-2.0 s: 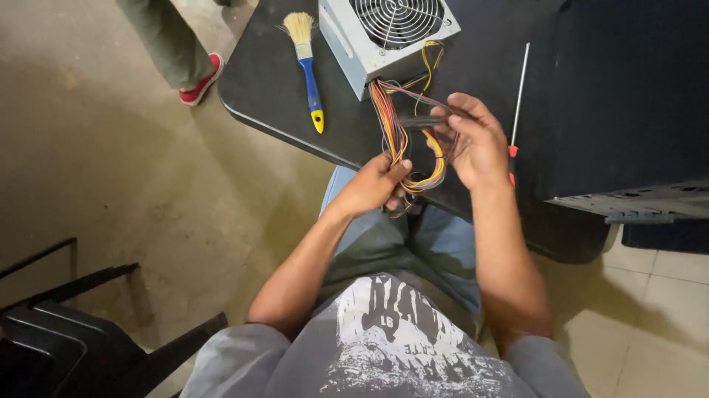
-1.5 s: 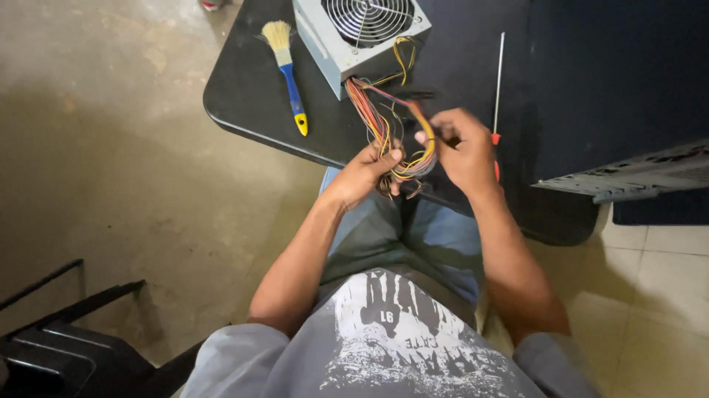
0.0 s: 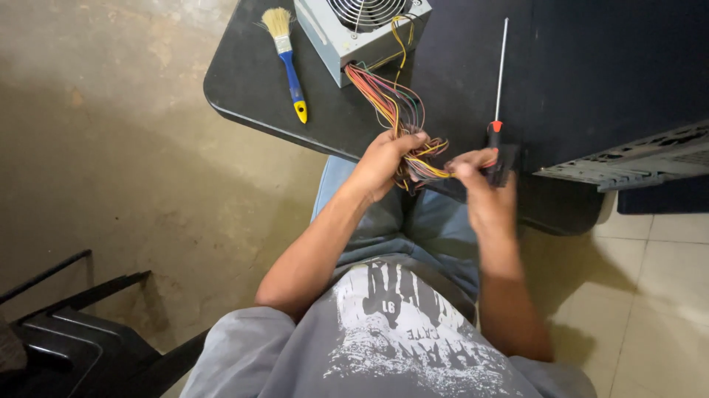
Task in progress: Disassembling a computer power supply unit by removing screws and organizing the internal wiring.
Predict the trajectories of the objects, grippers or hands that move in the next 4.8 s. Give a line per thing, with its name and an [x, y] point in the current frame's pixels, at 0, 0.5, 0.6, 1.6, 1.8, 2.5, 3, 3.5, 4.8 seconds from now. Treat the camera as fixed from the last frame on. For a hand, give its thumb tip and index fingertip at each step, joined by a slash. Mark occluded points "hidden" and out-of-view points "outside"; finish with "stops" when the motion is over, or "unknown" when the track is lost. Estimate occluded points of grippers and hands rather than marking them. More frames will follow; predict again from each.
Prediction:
grey power supply unit: [361, 30] [361, 30] [361, 30] [366, 32] [362, 29] [359, 38] outside outside outside
bundle of multicoloured power cables: [412, 144] [411, 146] [413, 148] [391, 133] [388, 130] [395, 111] [424, 76] [484, 52] outside
left hand: [427, 137]/[426, 142] [432, 161]/[424, 155] [430, 159]/[422, 161] [415, 130]/[411, 132] [414, 122]/[407, 125] [399, 87]/[398, 102] [400, 97]/[385, 97] [482, 107]/[482, 75] outside/[453, 1]
right hand: [459, 164]/[466, 166] [429, 148]/[429, 134] [428, 144]/[430, 131] [428, 100]/[424, 96] [436, 92]/[433, 93] [382, 152]/[394, 126] [463, 88]/[448, 84] [508, 69]/[492, 72] [464, 65]/[462, 38]

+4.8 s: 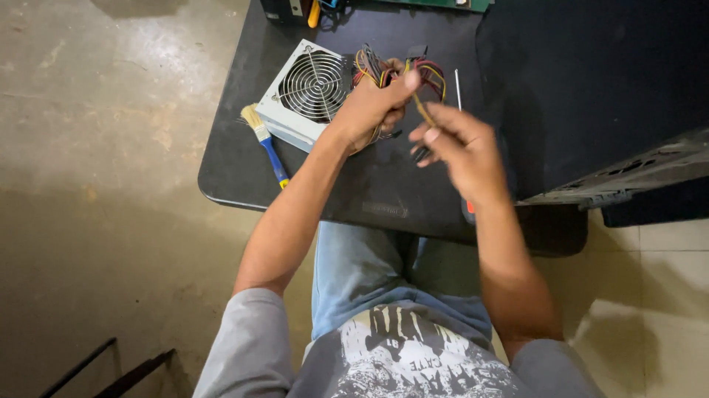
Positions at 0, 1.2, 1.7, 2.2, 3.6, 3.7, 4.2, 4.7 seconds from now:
bundle of multicoloured power cables: [401, 80] [406, 125] [431, 136] [432, 122] [426, 150] [425, 149] [421, 152] [294, 166]
left hand: [420, 76]/[403, 86] [411, 158]/[424, 138] [451, 172]/[451, 157] [440, 156]/[430, 144] [447, 176]/[413, 140] [447, 171]/[422, 149] [451, 175]/[428, 163] [289, 161]/[299, 167]
right hand: [426, 134]/[420, 111] [467, 145]/[457, 122] [458, 150]/[450, 130] [439, 131]/[450, 112] [458, 142]/[450, 127] [454, 142]/[445, 129] [436, 156]/[431, 141] [386, 142]/[389, 131]

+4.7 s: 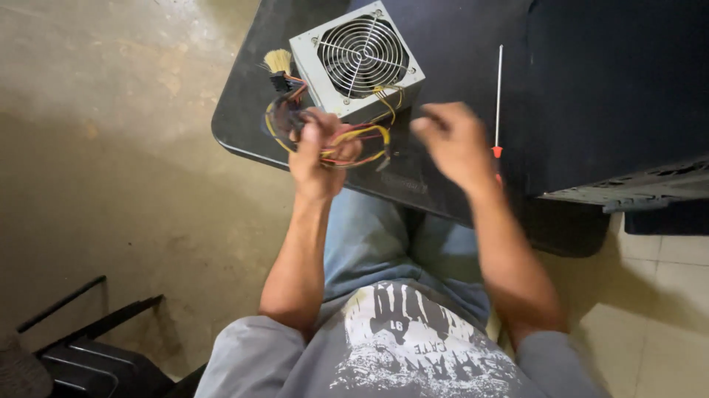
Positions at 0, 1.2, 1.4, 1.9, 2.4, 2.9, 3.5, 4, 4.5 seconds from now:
grey power supply unit: [357, 64] [399, 70] stops
bundle of multicoloured power cables: [321, 130] [491, 127] [482, 153] [477, 141] [473, 139] [482, 130] [486, 134] [500, 150] [504, 144]
left hand: [318, 124]/[325, 133] [508, 179]/[488, 179] [483, 205]/[472, 201] [474, 182]/[452, 173] [466, 168]/[445, 163] [462, 150]/[511, 100] [474, 149]/[505, 133] [461, 181]/[502, 75] [483, 165]/[498, 100]
right hand: [419, 120]/[423, 109] [527, 57]/[525, 47] [497, 60]/[497, 59] [484, 153]/[479, 154] [506, 136]/[496, 130] [535, 125]/[530, 141] [539, 136]/[525, 127] [559, 131]/[557, 161] [565, 130]/[551, 135]

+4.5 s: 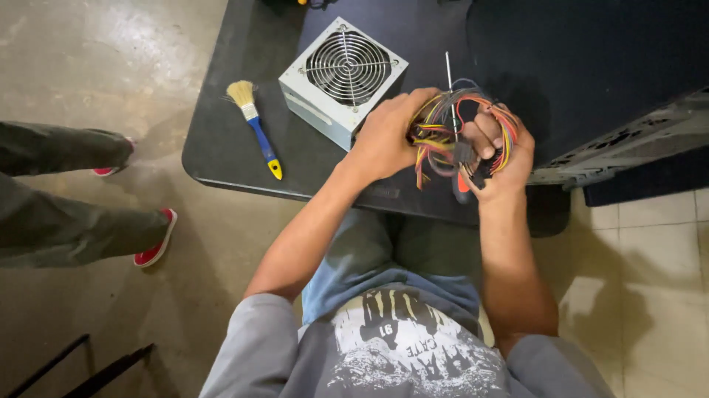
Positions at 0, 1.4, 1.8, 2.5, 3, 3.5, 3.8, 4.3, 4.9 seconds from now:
bundle of multicoloured power cables: [454, 130] [299, 104] [293, 106] [305, 114] [310, 111] [314, 138] [296, 177] [310, 171] [330, 133]
left hand: [440, 153]/[441, 91] [301, 91]/[306, 105] [296, 84]/[305, 97] [310, 85]/[328, 87] [339, 91]/[345, 97] [334, 170]/[309, 122] [261, 169]/[263, 123] [294, 188]/[290, 148] [259, 136]/[285, 149]
right hand: [505, 109]/[494, 115] [370, 136]/[360, 135] [357, 151]/[353, 155] [353, 119]/[347, 102] [350, 93]/[323, 92] [336, 95]/[338, 121] [298, 143]/[315, 158] [316, 117]/[321, 140] [344, 76]/[341, 100]

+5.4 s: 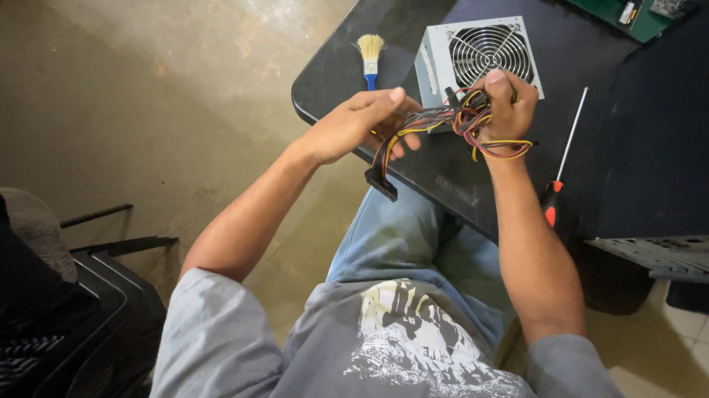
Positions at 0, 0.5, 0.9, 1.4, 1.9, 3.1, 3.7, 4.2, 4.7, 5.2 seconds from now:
bundle of multicoloured power cables: [456, 119] [449, 122] [423, 131] [423, 135] [427, 138] [410, 148] [405, 159] [394, 172] [404, 177] [407, 176]
left hand: [402, 91]/[425, 118] [408, 82]/[427, 104] [419, 148]/[420, 116] [397, 114]/[425, 112] [410, 134]/[431, 124] [411, 141]/[382, 160] [394, 141]/[390, 164] [392, 144]/[388, 178] [396, 169]/[399, 190] [417, 180]/[420, 189]
right hand: [495, 71]/[475, 96] [474, 73]/[459, 96] [458, 79]/[446, 104] [467, 84]/[447, 105] [467, 84]/[445, 106] [414, 99]/[450, 124] [404, 216]/[402, 216] [391, 192]/[393, 200] [371, 182]/[364, 150] [404, 147]/[406, 146]

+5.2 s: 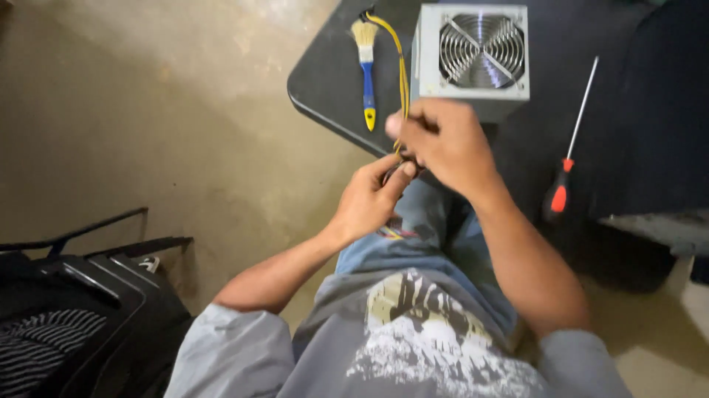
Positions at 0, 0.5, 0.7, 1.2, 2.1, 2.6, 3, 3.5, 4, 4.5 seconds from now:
bundle of multicoloured power cables: [401, 164] [415, 175] [413, 181] [406, 172] [404, 171] [390, 201] [411, 181] stops
left hand: [412, 167]/[416, 176] [423, 202]/[414, 176] [423, 217]/[419, 177] [409, 191]/[399, 165] [416, 191]/[396, 175] [396, 190]/[403, 177] [413, 181]/[415, 176] [420, 184]/[424, 185] [401, 192]/[414, 178] [400, 195]/[413, 178]
right hand: [396, 134]/[399, 133] [420, 218]/[408, 208] [433, 224]/[420, 212] [450, 189]/[447, 185] [383, 145]/[389, 114] [370, 194]/[368, 187] [436, 214]/[429, 198] [458, 196]/[443, 197] [453, 180]/[442, 199] [441, 183]/[460, 219]

